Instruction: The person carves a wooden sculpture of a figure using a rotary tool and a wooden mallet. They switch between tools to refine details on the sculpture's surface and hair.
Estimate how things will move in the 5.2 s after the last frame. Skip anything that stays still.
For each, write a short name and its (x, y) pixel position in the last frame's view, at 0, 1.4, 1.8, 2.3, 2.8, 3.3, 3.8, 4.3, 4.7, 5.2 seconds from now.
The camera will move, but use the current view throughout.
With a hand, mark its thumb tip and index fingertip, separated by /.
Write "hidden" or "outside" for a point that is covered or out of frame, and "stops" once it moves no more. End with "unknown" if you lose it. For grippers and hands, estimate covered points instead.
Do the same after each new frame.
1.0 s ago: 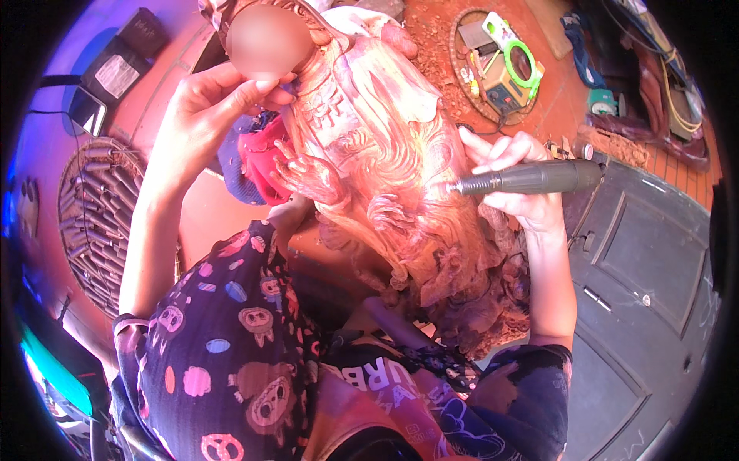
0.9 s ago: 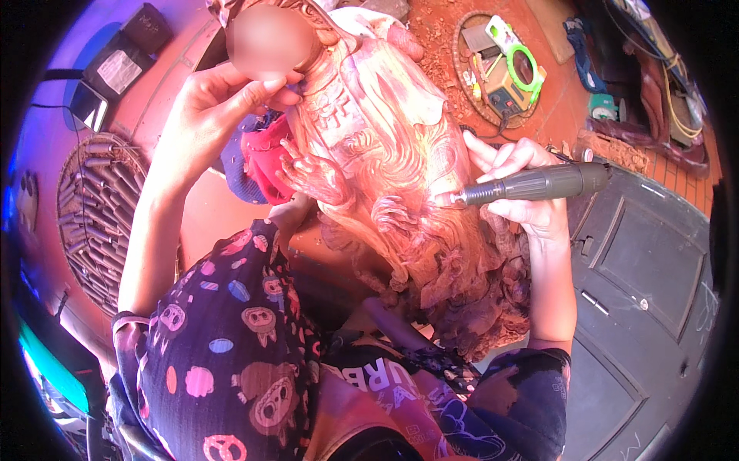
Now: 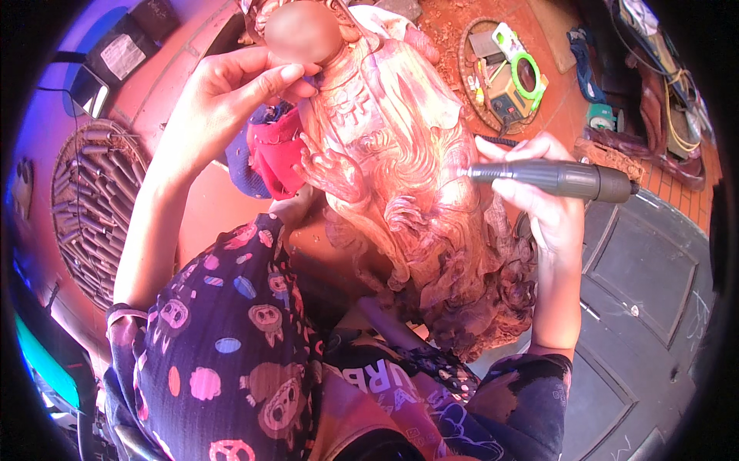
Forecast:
dark handheld rotary tool: (552, 179) (552, 212) (557, 188) (556, 201) (557, 210) (558, 179) (556, 159) (554, 156) (549, 152) (537, 141)
right hand: (496, 188)/(515, 169) (486, 190)/(512, 182) (493, 177)/(519, 166) (483, 178)/(511, 168) (479, 188)/(502, 180) (493, 175)/(517, 167) (501, 163)/(519, 157) (504, 162)/(519, 152) (513, 164)/(517, 143) (513, 151)/(517, 131)

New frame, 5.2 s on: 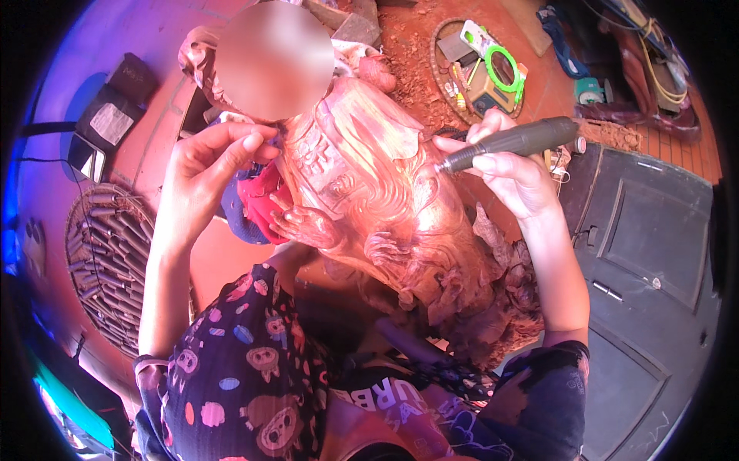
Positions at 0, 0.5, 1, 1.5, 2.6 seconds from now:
dark handheld rotary tool: (510, 143) (484, 132) (490, 138) (479, 140) (501, 136)
left hand: (256, 140)/(271, 135) (241, 141)/(253, 138) (248, 146)/(259, 141) (249, 143)/(260, 140) (257, 147)/(269, 142)
right hand: (487, 160)/(489, 137) (475, 147)/(471, 127) (477, 152)/(474, 137) (473, 157)/(460, 137) (476, 156)/(483, 132)

